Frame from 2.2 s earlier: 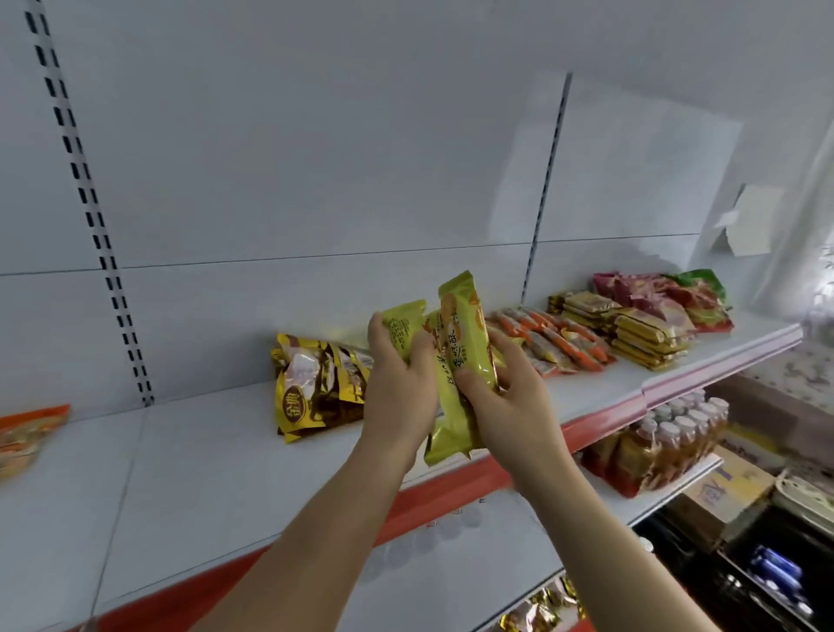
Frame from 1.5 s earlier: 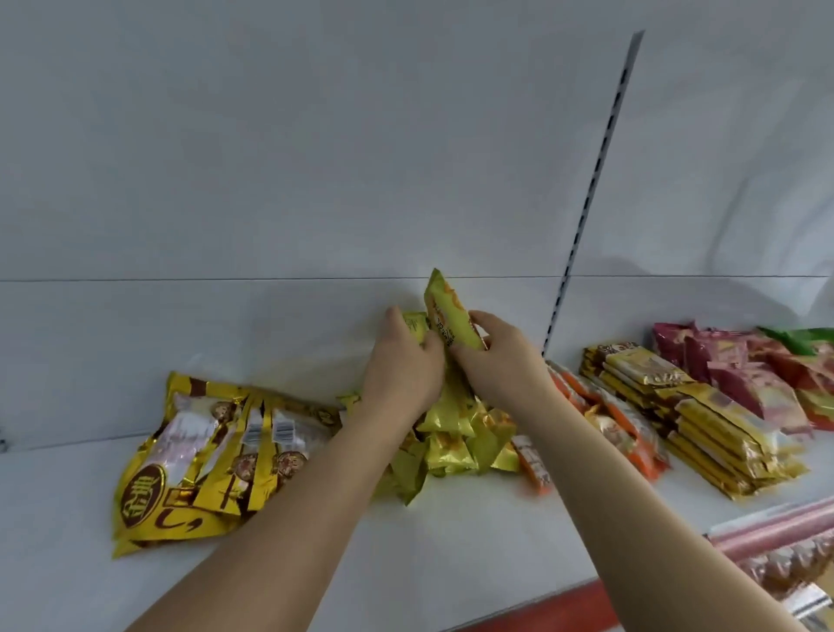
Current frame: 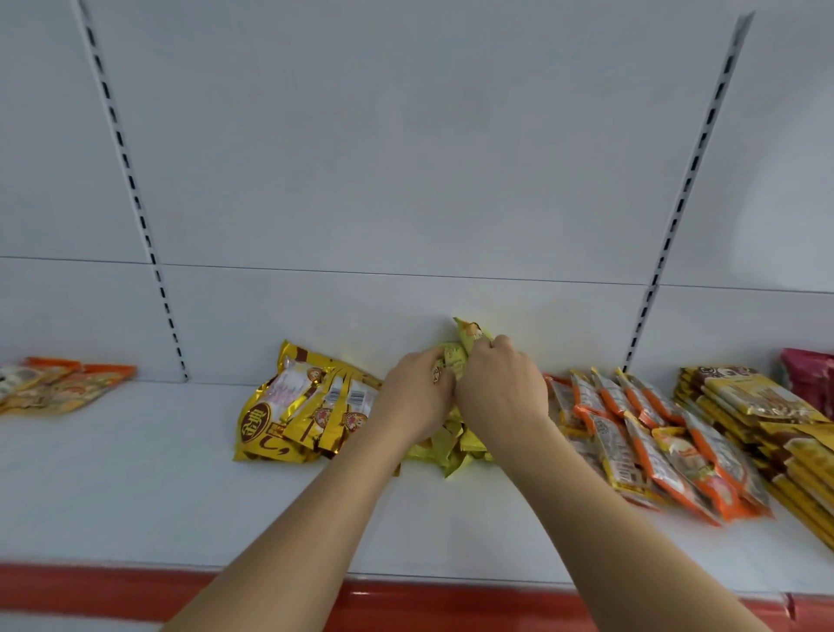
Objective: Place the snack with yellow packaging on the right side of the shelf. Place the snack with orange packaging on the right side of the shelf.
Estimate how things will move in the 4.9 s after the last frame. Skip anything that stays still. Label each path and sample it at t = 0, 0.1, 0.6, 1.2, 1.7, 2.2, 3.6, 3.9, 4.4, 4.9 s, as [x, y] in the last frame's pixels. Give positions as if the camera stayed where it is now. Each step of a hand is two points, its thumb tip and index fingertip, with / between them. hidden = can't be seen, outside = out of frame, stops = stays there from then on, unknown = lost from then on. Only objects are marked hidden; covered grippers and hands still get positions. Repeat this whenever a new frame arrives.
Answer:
bunch of yellow-green snack bars: [463, 354] [458, 355] [475, 372] stops
left hand: [448, 365]/[444, 349] [443, 366]/[436, 343] [250, 384]/[251, 351] outside outside outside outside outside outside outside
right hand: [473, 364]/[482, 351] [464, 363]/[476, 354] [277, 390]/[313, 364] outside/[2, 380] outside outside outside outside outside outside

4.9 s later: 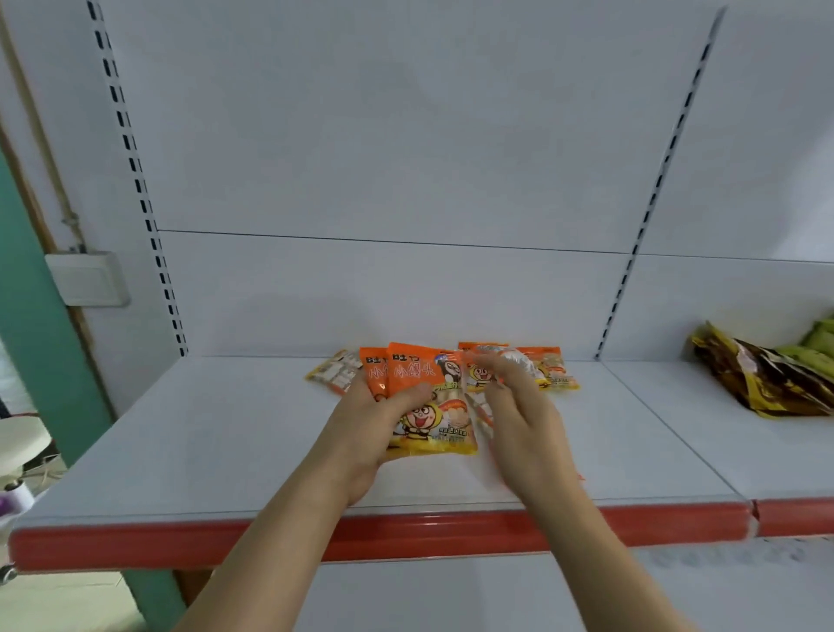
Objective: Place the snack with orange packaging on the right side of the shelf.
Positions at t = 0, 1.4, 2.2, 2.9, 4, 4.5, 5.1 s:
bunch of small orange snack packets: [424, 399] [475, 395] [702, 414] outside outside outside outside
left hand: [434, 384]/[422, 364] [469, 371]/[433, 349] [692, 381]/[650, 361] outside outside outside outside
right hand: [488, 382]/[467, 350] [526, 445]/[513, 415] [717, 424]/[725, 366] outside outside outside outside

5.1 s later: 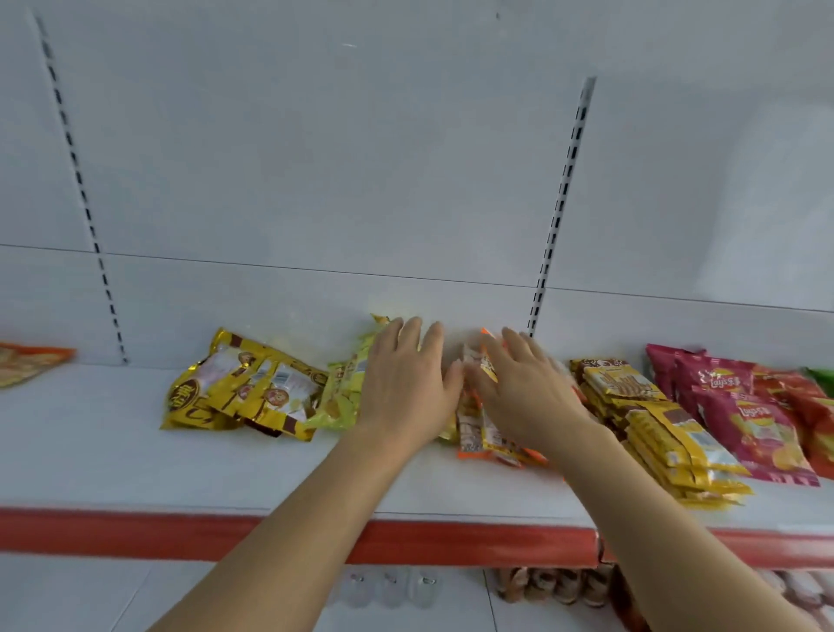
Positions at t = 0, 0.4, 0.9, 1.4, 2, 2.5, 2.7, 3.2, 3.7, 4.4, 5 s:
bunch of small orange snack packets: [26, 362] [26, 362] [26, 362] [26, 362] [4, 370] [10, 372] outside outside outside outside outside
left hand: [452, 357]/[427, 328] [171, 404]/[169, 375] outside outside outside outside outside outside outside outside outside
right hand: [471, 360]/[482, 331] [197, 403]/[243, 355] outside outside outside outside outside outside outside outside outside/[3, 355]

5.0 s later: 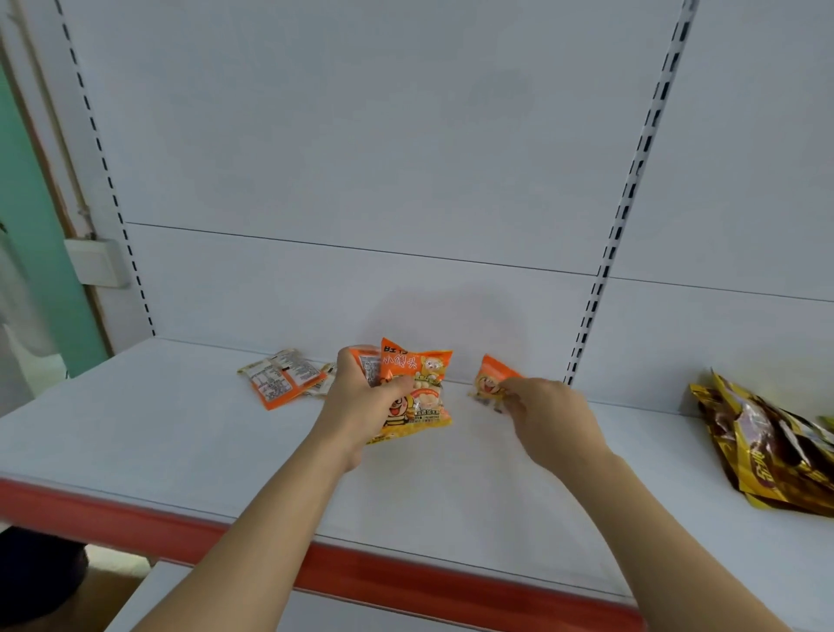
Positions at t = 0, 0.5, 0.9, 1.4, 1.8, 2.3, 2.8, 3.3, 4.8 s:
bunch of small orange snack packets: [409, 390] [346, 365] [268, 355] [257, 368] [220, 355] [229, 368] [370, 386] outside outside
left hand: [414, 371]/[384, 356] [364, 342]/[335, 330] [266, 325]/[245, 320] [257, 341]/[236, 329] [231, 323]/[216, 322] [209, 342]/[189, 330] [362, 347]/[348, 328] outside outside
right hand: [513, 395]/[504, 390] [378, 420]/[356, 354] [349, 379]/[353, 343] [321, 349]/[324, 341] [225, 354]/[223, 328] [277, 382]/[290, 382] [365, 385]/[377, 373] outside outside

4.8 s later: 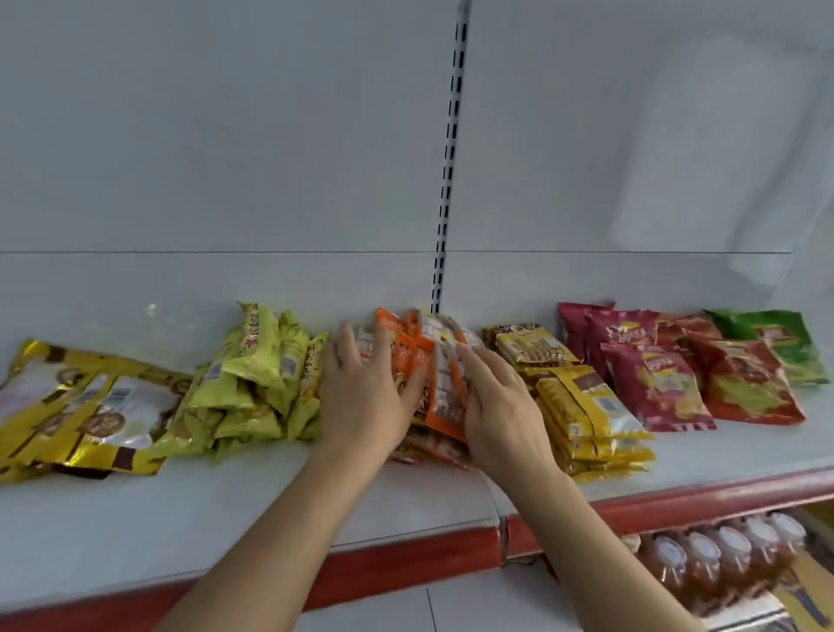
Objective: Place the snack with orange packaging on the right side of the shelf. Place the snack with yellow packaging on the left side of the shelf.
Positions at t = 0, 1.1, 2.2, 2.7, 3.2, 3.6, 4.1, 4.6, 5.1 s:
bunch of small orange snack packets: [420, 371] [404, 363] [404, 363] [404, 363] [404, 363] [404, 363] [404, 363] [404, 363] hidden
yellow foil snack pouch: [117, 420] [117, 420] [117, 420] [117, 420] [15, 411] outside outside outside outside
yellow foil snack pouch: [65, 414] [65, 414] [65, 414] [65, 414] [65, 414] [65, 414] outside outside outside
yellow foil snack pouch: hidden hidden hidden hidden hidden [30, 417] [30, 417] [22, 423] outside
left hand: [425, 359]/[377, 323] [403, 381]/[377, 347] outside [32, 427]/[41, 415] outside outside outside outside outside
right hand: [474, 378]/[463, 338] [424, 390]/[441, 340] outside/[53, 425] [89, 459]/[105, 433] outside [37, 465]/[82, 400] outside [63, 422]/[66, 393] outside

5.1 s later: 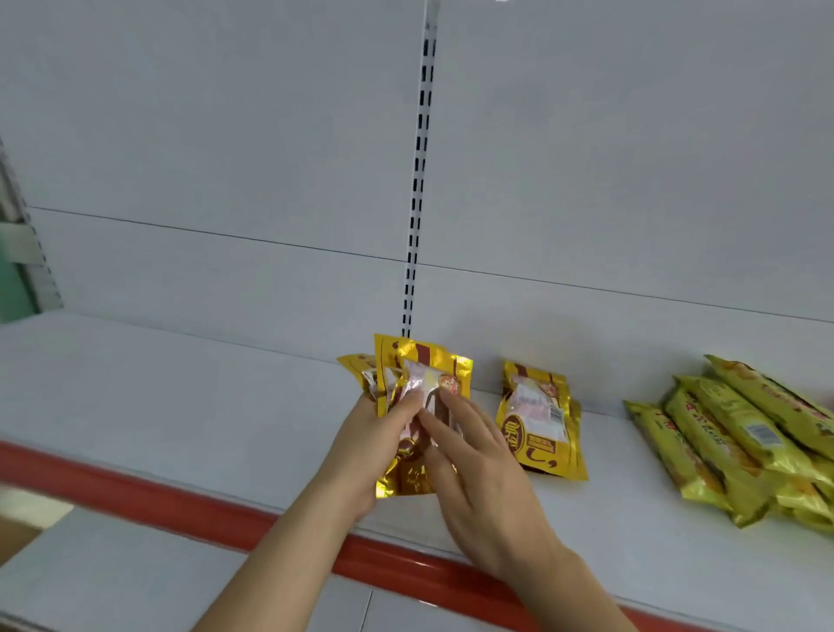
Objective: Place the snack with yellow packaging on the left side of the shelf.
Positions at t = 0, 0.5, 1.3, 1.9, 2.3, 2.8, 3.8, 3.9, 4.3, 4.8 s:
yellow foil snack pouch: [371, 388] [131, 384] [29, 298] outside outside outside outside outside outside outside
yellow foil snack pouch: [391, 397] [149, 396] [48, 281] outside outside outside outside outside outside [33, 343]
yellow foil snack pouch: [422, 414] [163, 409] [51, 302] outside outside [31, 317] hidden hidden hidden [20, 289]
left hand: [420, 385]/[432, 382] [174, 400]/[186, 376] [44, 286]/[75, 298] outside/[7, 288] outside outside outside outside outside outside
right hand: [435, 446]/[420, 403] [202, 405]/[210, 406] [116, 298]/[83, 296] outside outside/[16, 283] [33, 322]/[63, 324] outside outside outside outside/[31, 325]

